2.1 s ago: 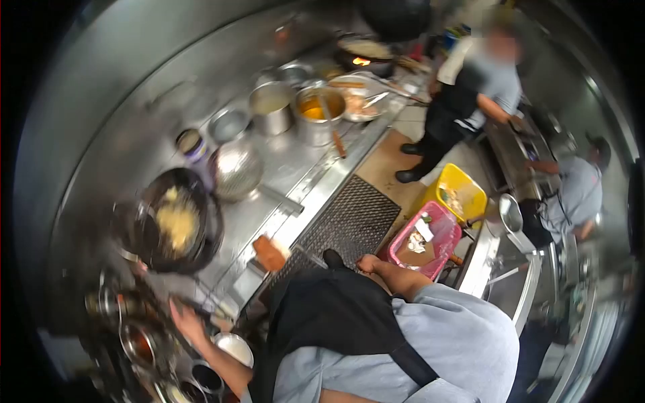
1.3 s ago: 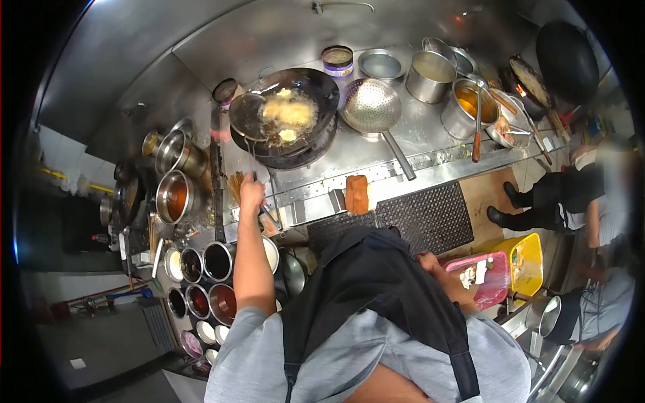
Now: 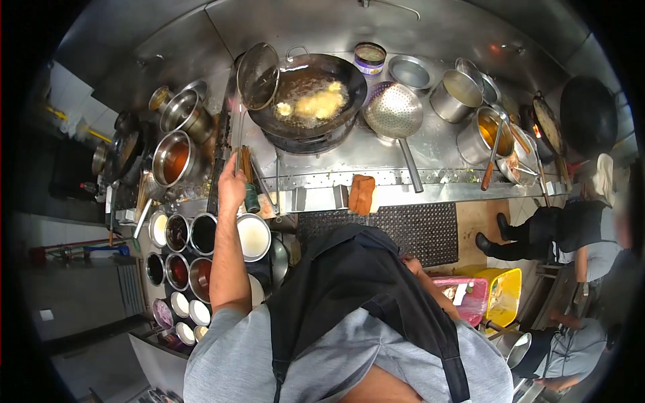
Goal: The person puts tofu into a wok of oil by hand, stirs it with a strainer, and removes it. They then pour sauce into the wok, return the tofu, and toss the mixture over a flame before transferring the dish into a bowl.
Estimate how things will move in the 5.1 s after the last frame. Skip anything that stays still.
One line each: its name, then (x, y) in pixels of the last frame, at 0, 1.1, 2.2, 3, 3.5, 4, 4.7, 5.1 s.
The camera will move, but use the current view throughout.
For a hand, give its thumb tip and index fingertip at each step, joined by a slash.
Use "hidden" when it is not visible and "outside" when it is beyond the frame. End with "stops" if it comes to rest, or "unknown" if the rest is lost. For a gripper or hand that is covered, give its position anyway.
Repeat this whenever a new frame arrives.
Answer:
wire mesh strainer: (258, 77) (320, 93) (300, 109) (319, 100) (333, 100) (405, 102) (176, 101) (181, 106)
perforated steel skimmer: (393, 111) (393, 111) (393, 111) (400, 125) (392, 128) (409, 129) stops
batch of fried tofu pieces: (316, 104) (316, 104) (314, 103) (331, 99) (348, 98) (407, 128) stops
left hand: (241, 172)/(236, 156) (269, 193)/(268, 173) (244, 162)/(245, 146) (267, 170)/(266, 154) (285, 181)/(287, 163) (333, 184)/(342, 164) (180, 162)/(178, 153) (159, 176)/(156, 177)
right hand: (402, 260)/(399, 261) (403, 267)/(401, 266) (428, 181)/(426, 183) (406, 186)/(404, 186) (398, 195)/(395, 196) (406, 187)/(404, 187) (411, 193)/(410, 193) (376, 198)/(382, 192)

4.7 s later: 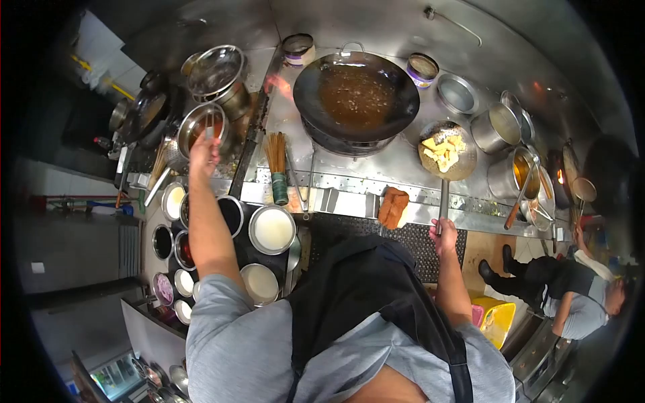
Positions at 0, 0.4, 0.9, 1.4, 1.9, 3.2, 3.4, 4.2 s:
orange cloth: (393, 208) (393, 208) (401, 204) (482, 229) (498, 233) (373, 159) (364, 151) (362, 161)
long steel ladle with wooden handle: (524, 189) (524, 189) (524, 189) (524, 189) (524, 189) (316, 70) (299, 54) (318, 50)
left hand: (214, 140)/(212, 129) (186, 150)/(182, 149) (370, 198)/(365, 190) (482, 233)/(479, 225) (507, 225)/(504, 214) (292, 149)/(286, 135) (277, 103)/(275, 91) (284, 66)/(286, 66)
right hand: (442, 218)/(440, 217) (407, 216)/(413, 210) (398, 208)/(410, 193) (489, 234)/(489, 216) (503, 234)/(511, 223) (382, 145)/(365, 154) (369, 134)/(361, 140) (364, 151)/(363, 149)

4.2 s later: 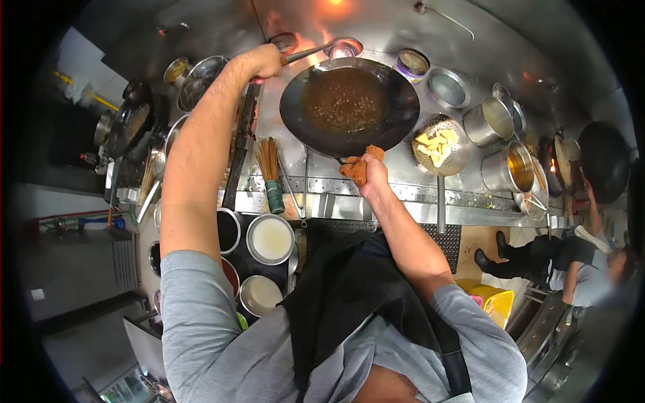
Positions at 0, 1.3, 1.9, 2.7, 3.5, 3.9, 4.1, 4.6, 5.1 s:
orange cloth: (359, 166) (258, 95) (251, 82) (234, 72) (244, 85) (366, 164) (399, 195) (402, 209) (399, 212)
black wok: (349, 107) (257, 47) (251, 38) (234, 31) (226, 32) (334, 95) (356, 124) (367, 135) (366, 137)
long steel ladle with wooden handle: (308, 52) (186, 35) (181, 35) (171, 41) (162, 53) (242, 83) (297, 217) outside outside
left hand: (274, 72)/(276, 71) (167, 67)/(176, 57) (168, 68)/(171, 68) (168, 71)/(170, 73) (171, 92)/(167, 86) (299, 201)/(271, 177) (342, 295)/(313, 279) outside outside
right hand: (361, 156)/(359, 154) (254, 86)/(256, 82) (247, 75)/(251, 76) (231, 67)/(239, 66) (239, 86)/(256, 74) (364, 158)/(363, 150) (396, 187)/(391, 180) (405, 199)/(397, 197) (401, 202)/(391, 202)

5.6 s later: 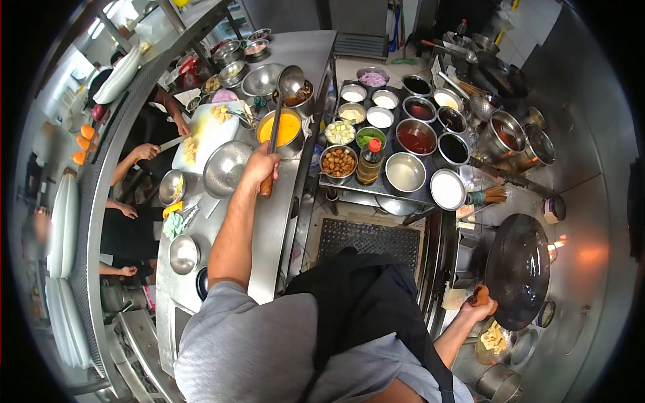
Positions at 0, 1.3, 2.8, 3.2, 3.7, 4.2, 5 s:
orange cloth: (480, 296) (479, 296) (488, 295) (499, 295) (508, 285) (512, 283) (474, 294)
black wok: (517, 271) (518, 271) (522, 270) (525, 268) (528, 268) (535, 260) (538, 259)
long steel ladle with wooden handle: (276, 126) (269, 123) (265, 110) (267, 148) (336, 271) (523, 261) (529, 237)
left hand: (279, 156)/(277, 147) (265, 132)/(263, 136) (256, 121)/(267, 119) (252, 171)/(270, 164) (307, 317)/(320, 294) (500, 275)/(503, 266) (512, 230)/(520, 226)
right hand: (490, 297)/(487, 291) (489, 298)/(487, 290) (501, 294)/(498, 287) (510, 294)/(508, 288) (515, 285)/(515, 283) (520, 281)/(514, 281) (463, 291)/(470, 303)

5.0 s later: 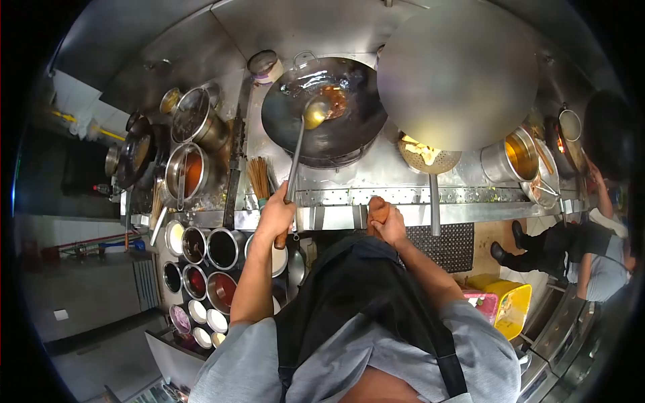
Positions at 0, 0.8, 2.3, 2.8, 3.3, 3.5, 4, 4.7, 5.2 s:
perforated steel skimmer: (430, 153) (444, 146) (434, 139) (428, 130) stops
orange cloth: (377, 212) (381, 218) (381, 218) (374, 211) (353, 162) (346, 171) (358, 212) (348, 177) (358, 190)
black wok: (324, 108) (324, 108) (324, 108) (324, 108) (325, 109) (326, 117) (335, 138) (329, 121) (335, 127)
long steel ladle with wooden handle: (296, 161) (297, 153) (295, 141) (268, 155) (285, 164) (293, 189) (296, 175) (305, 187) (300, 200)
batch of fried tofu pieces: (422, 150) (437, 144) (324, 120) (324, 120) (324, 120) (316, 117) (322, 88) (332, 123) (339, 122)
left hand: (291, 200)/(284, 178) (303, 203)/(292, 182) (268, 174)/(278, 150) (270, 208)/(259, 187) (280, 223)/(271, 199) (271, 245)/(267, 216) (284, 237)/(278, 209) (286, 238)/(284, 211) (276, 254)/(272, 224)
right hand: (375, 224)/(388, 205) (438, 214)/(438, 212) (439, 204)/(443, 196) (382, 207)/(375, 200) (355, 149)/(347, 155) (345, 157)/(339, 157) (357, 199)/(349, 199) (347, 168)/(342, 170) (357, 176)/(351, 177)

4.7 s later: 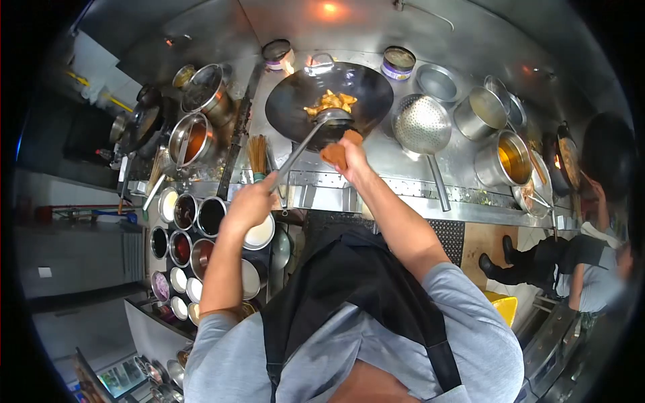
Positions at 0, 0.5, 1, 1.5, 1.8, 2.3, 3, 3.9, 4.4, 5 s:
orange cloth: (340, 151) (347, 163) (346, 184) (349, 183) (341, 144) (343, 144) (345, 154) (361, 182) (354, 194) (359, 173)
black wok: (330, 104) (335, 109) (334, 118) (332, 118) (328, 99) (331, 101) (329, 107) (344, 107) (334, 126) (334, 116)
long steel ladle with wooden handle: (298, 152) (291, 159) (289, 141) (290, 148) (286, 135) (292, 126) (292, 160) (263, 152) (317, 165) (282, 150)
batch of fried tofu pieces: (332, 103) (337, 101) (326, 77) (334, 88) (336, 98) (334, 99) (331, 104) (344, 96) (337, 121) (307, 100)
left hand: (274, 198)/(275, 172) (261, 206)/(263, 178) (270, 197)/(268, 171) (272, 201)/(270, 176) (270, 174)/(268, 156) (269, 167)/(273, 144) (272, 205)/(271, 179) (257, 195)/(257, 178) (309, 186)/(310, 188) (267, 177)/(274, 172)
right hand: (341, 145)/(336, 147) (348, 151)/(343, 153) (346, 172)/(338, 173) (349, 170)/(343, 171) (340, 135)/(335, 139) (342, 137)/(337, 140) (345, 147)/(340, 150) (361, 177)/(360, 168) (355, 185)/(349, 185) (360, 167)/(355, 168)

